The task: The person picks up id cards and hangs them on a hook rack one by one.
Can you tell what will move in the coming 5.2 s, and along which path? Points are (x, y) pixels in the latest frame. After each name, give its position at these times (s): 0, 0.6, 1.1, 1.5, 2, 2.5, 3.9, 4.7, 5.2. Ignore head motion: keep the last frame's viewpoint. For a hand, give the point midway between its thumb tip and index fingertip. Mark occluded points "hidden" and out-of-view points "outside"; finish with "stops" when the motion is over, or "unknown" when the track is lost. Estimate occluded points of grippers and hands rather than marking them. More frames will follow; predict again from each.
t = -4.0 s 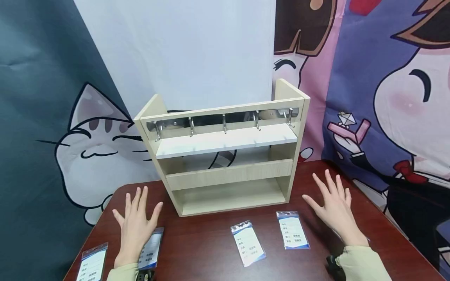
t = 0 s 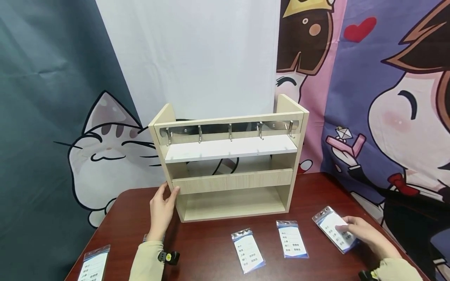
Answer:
white and blue ID card: (335, 229) (329, 204) (326, 178) (318, 163) (304, 154) (302, 158) (306, 159) (298, 158) (292, 156)
right hand: (339, 229) (332, 204) (331, 177) (321, 161) (306, 150) (304, 154) (309, 149) (303, 152) (297, 158)

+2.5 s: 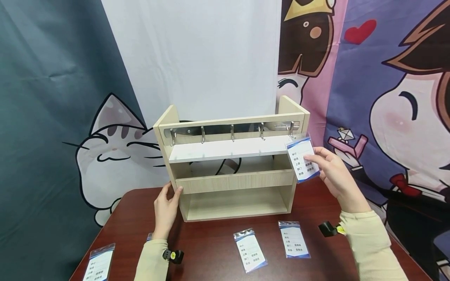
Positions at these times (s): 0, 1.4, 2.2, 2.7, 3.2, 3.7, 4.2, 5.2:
white and blue ID card: (303, 158) (307, 159) (299, 159) (294, 157) (292, 154) stops
right hand: (305, 155) (310, 150) (304, 152) (298, 159) (295, 168) (300, 178) (299, 193) (297, 219)

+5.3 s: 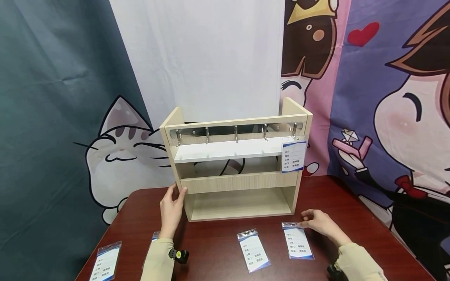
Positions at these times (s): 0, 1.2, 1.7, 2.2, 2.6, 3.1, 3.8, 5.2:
white and blue ID card: (297, 240) (297, 242) (298, 240) (296, 230) (293, 221) (291, 203) (281, 177) (268, 162)
right hand: (301, 222) (302, 231) (304, 228) (303, 217) (299, 208) (299, 190) (290, 161) (274, 138)

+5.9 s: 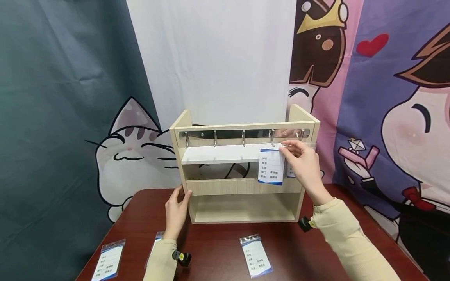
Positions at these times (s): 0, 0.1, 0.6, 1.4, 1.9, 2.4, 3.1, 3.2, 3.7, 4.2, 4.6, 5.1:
right hand: (281, 145) (281, 145) (282, 146) (284, 168) (282, 188) (274, 203) (268, 229) (266, 231) (261, 234) (259, 235) (259, 239) (258, 240)

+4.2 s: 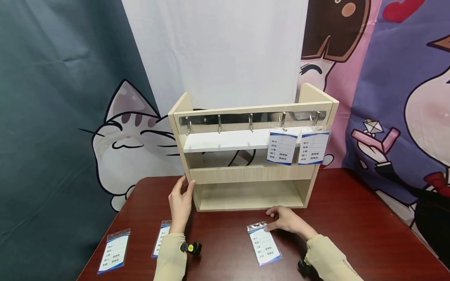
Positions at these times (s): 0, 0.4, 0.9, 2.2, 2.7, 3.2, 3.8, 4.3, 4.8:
white and blue ID card: (264, 244) (264, 243) (264, 243) (264, 241) (265, 239) (263, 233) (263, 224) (259, 216) (258, 203)
right hand: (266, 225) (267, 228) (266, 230) (268, 229) (268, 226) (268, 219) (268, 209) (265, 200) (264, 186)

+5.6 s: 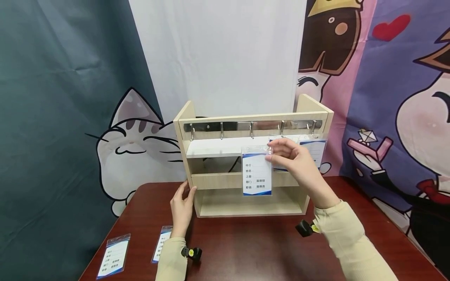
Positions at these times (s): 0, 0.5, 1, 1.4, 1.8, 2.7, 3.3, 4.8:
white and blue ID card: (257, 171) (256, 162) (255, 160) (255, 160) (254, 160) (254, 160) (254, 159) (250, 156)
right hand: (267, 152) (265, 141) (263, 138) stops

